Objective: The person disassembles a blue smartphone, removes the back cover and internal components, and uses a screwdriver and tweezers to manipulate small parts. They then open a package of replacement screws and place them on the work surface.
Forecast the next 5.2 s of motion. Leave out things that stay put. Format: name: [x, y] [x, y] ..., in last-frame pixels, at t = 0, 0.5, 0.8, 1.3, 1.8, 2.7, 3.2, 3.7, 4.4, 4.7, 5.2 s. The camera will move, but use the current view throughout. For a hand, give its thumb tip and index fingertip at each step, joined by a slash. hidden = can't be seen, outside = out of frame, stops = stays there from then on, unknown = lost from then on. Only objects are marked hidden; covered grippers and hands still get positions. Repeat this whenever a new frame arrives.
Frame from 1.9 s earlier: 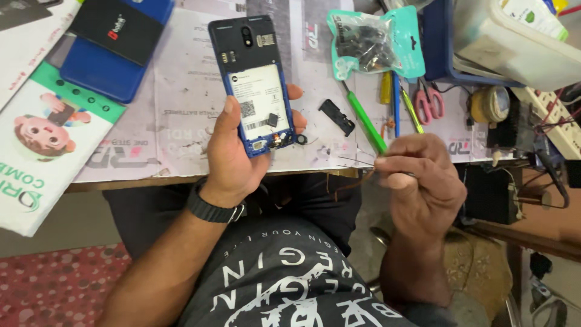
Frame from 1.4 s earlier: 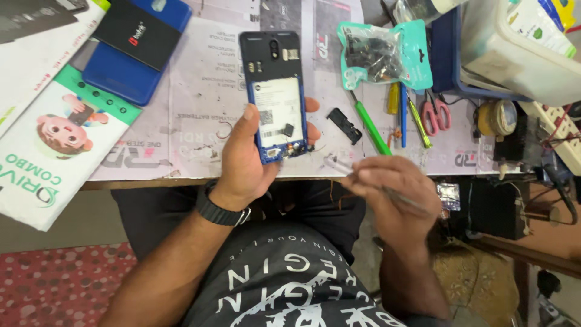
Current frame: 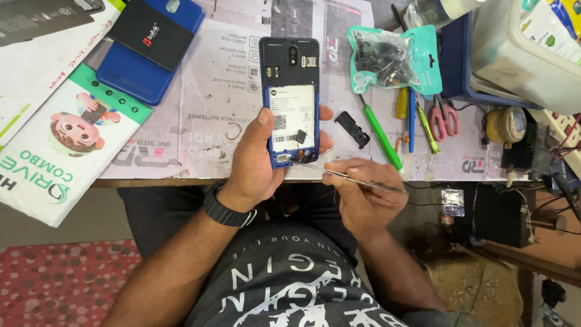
metal tweezers: [354, 179] [352, 184] [352, 182] [351, 182] [355, 182] [352, 177] [353, 172] [378, 194] [313, 180] [301, 182] [325, 229]
left hand: [261, 110]/[313, 100] [260, 109]/[312, 100] [261, 109]/[312, 99] [260, 109]/[310, 97] [262, 110]/[309, 98] [266, 113]/[312, 104] [271, 117]/[316, 109] [266, 113]/[312, 105] [284, 130]/[311, 102] [285, 127]/[313, 105] [259, 110]/[307, 101]
right hand: [338, 177]/[355, 171] [333, 179]/[349, 172] [333, 177]/[348, 172] [334, 179]/[350, 174] [341, 181]/[357, 173] [338, 179]/[353, 170] [343, 178]/[356, 168] [360, 194]/[356, 184] [297, 165]/[300, 159] [292, 167]/[299, 161] [306, 220]/[311, 217]

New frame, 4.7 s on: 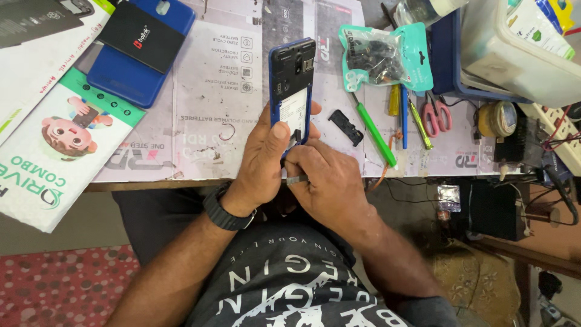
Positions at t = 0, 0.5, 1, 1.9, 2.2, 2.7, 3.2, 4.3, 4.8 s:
blue smartphone with open back: [291, 102] [277, 101] [280, 104] [277, 104] [284, 102] [279, 96] [278, 101] [286, 107] [284, 105]
metal tweezers: [296, 180] [321, 225] hidden hidden hidden [426, 121] [417, 142] stops
left hand: [277, 125]/[306, 102] [252, 109]/[299, 99] [256, 112]/[303, 101] [254, 111]/[301, 102] [259, 112]/[305, 101] [258, 106]/[301, 94] [255, 114]/[298, 99] stops
right hand: [287, 165]/[293, 158] [303, 217]/[307, 214] [339, 287]/[359, 274] [363, 293]/[369, 289] [424, 159]/[425, 153] [424, 125]/[430, 118] [275, 216]/[292, 168] [315, 157]/[318, 153] [342, 148]/[351, 140]

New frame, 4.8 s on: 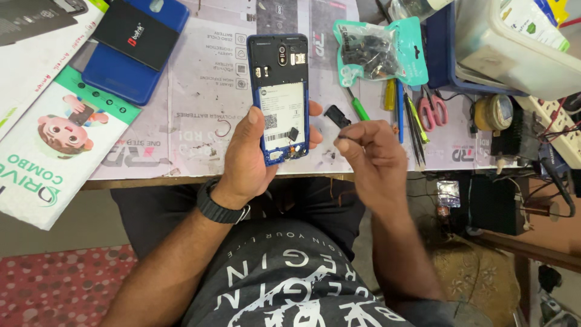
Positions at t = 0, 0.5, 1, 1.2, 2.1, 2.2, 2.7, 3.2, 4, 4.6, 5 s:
small oval phone speaker: [343, 137] hidden hidden hidden [273, 153] [273, 153] [273, 156] [271, 156] [274, 159] stops
left hand: [248, 110]/[302, 99] [251, 110]/[299, 98] [250, 109]/[296, 98] [251, 108]/[297, 97] [240, 101]/[293, 90] [241, 103]/[295, 92] [246, 109]/[297, 96] [242, 104]/[299, 95] [259, 119]/[293, 91] [281, 149]/[294, 94] [246, 123]/[291, 92]
right hand: [338, 142]/[347, 134] [283, 171]/[286, 164] [275, 163]/[277, 152] [276, 165]/[277, 150] [318, 192]/[321, 189] [304, 183]/[314, 173] [280, 164]/[280, 146] [277, 175]/[281, 154] [270, 187]/[279, 158] [275, 187]/[280, 171] [273, 184]/[277, 155]

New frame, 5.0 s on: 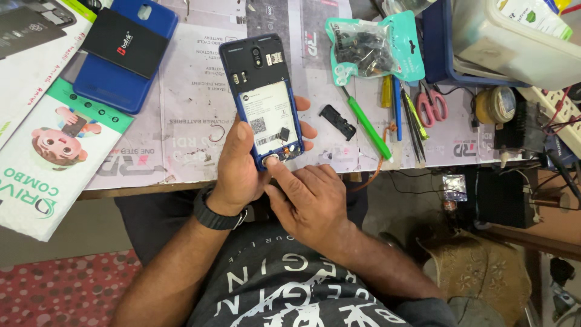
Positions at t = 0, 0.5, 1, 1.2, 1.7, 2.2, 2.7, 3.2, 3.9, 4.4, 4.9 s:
small oval phone speaker: [270, 161] [268, 160] [266, 161] [266, 160] [299, 158] [299, 154] [298, 154] [303, 156] [308, 158] [302, 163] [288, 163]
left hand: [238, 125]/[285, 91] [230, 118]/[283, 90] [238, 116]/[284, 93] [239, 114]/[285, 94] [239, 117]/[286, 99] [242, 116]/[290, 94] [242, 117]/[288, 94] [242, 117]/[287, 95] [244, 116]/[289, 97] [244, 116]/[289, 96] [250, 119]/[291, 95]
right hand: [270, 185]/[272, 155] [276, 177]/[276, 158] [275, 162]/[272, 148] [276, 162]/[272, 147] [313, 159]/[305, 154] [311, 157]/[308, 147] [311, 157]/[308, 142] [313, 159]/[309, 139] [319, 170]/[319, 159] [310, 170]/[308, 151] [298, 169]/[299, 159]

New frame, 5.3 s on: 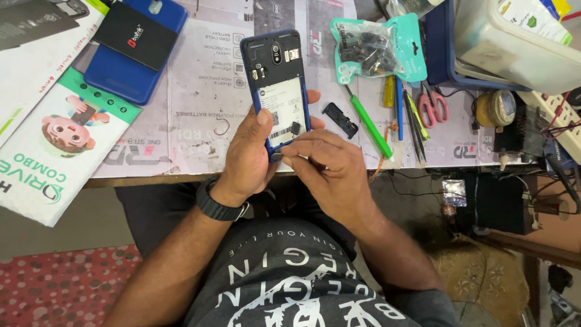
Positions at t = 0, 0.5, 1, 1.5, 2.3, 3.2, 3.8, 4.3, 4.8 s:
blue smartphone with open back: [276, 94] [278, 96] [278, 97] [279, 101] [279, 100] [277, 101] [279, 102] [281, 97] [283, 105]
small oval phone speaker: [278, 156] [276, 155] [275, 156] hidden hidden [276, 158] [279, 159] [335, 143] [383, 130]
left hand: [261, 110]/[296, 86] [262, 111]/[297, 88] [266, 112]/[296, 88] [285, 152]/[296, 89] [287, 158]/[300, 92] [248, 115]/[299, 91] [245, 117]/[304, 99] [255, 108]/[303, 99] [280, 108]/[305, 90]
right hand: [290, 159]/[287, 148] [284, 155]/[283, 146] [283, 160]/[282, 147] [309, 151]/[314, 138] [318, 158]/[332, 144] [313, 160]/[326, 150] [297, 169]/[306, 151] [294, 164]/[294, 154] [390, 132]/[382, 125]

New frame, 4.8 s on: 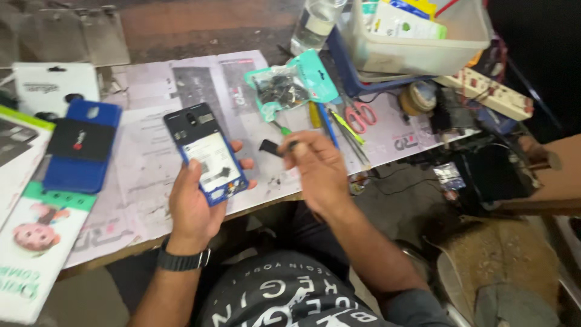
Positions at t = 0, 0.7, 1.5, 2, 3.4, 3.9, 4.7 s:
blue smartphone with open back: [206, 153] [183, 158] [198, 163] [210, 167] stops
small oval phone speaker: [292, 145] [304, 154] [324, 88] [302, 75] [254, 155] [255, 154] [231, 165]
teal zip pouch of small parts: [289, 86] [289, 86] [282, 79] [279, 71] [180, 212] [174, 202] [181, 204]
left hand: [194, 158]/[217, 136] [179, 158]/[182, 148] [188, 163]/[171, 148] [268, 126]/[235, 76] [192, 215]/[92, 201] [215, 226]/[78, 184] [195, 215]/[115, 194]
right hand: [298, 145]/[290, 142] [310, 157]/[306, 149] [326, 87]/[324, 91] [312, 74]/[313, 75] [262, 159]/[262, 155] [261, 155]/[260, 151] [238, 166]/[238, 157]

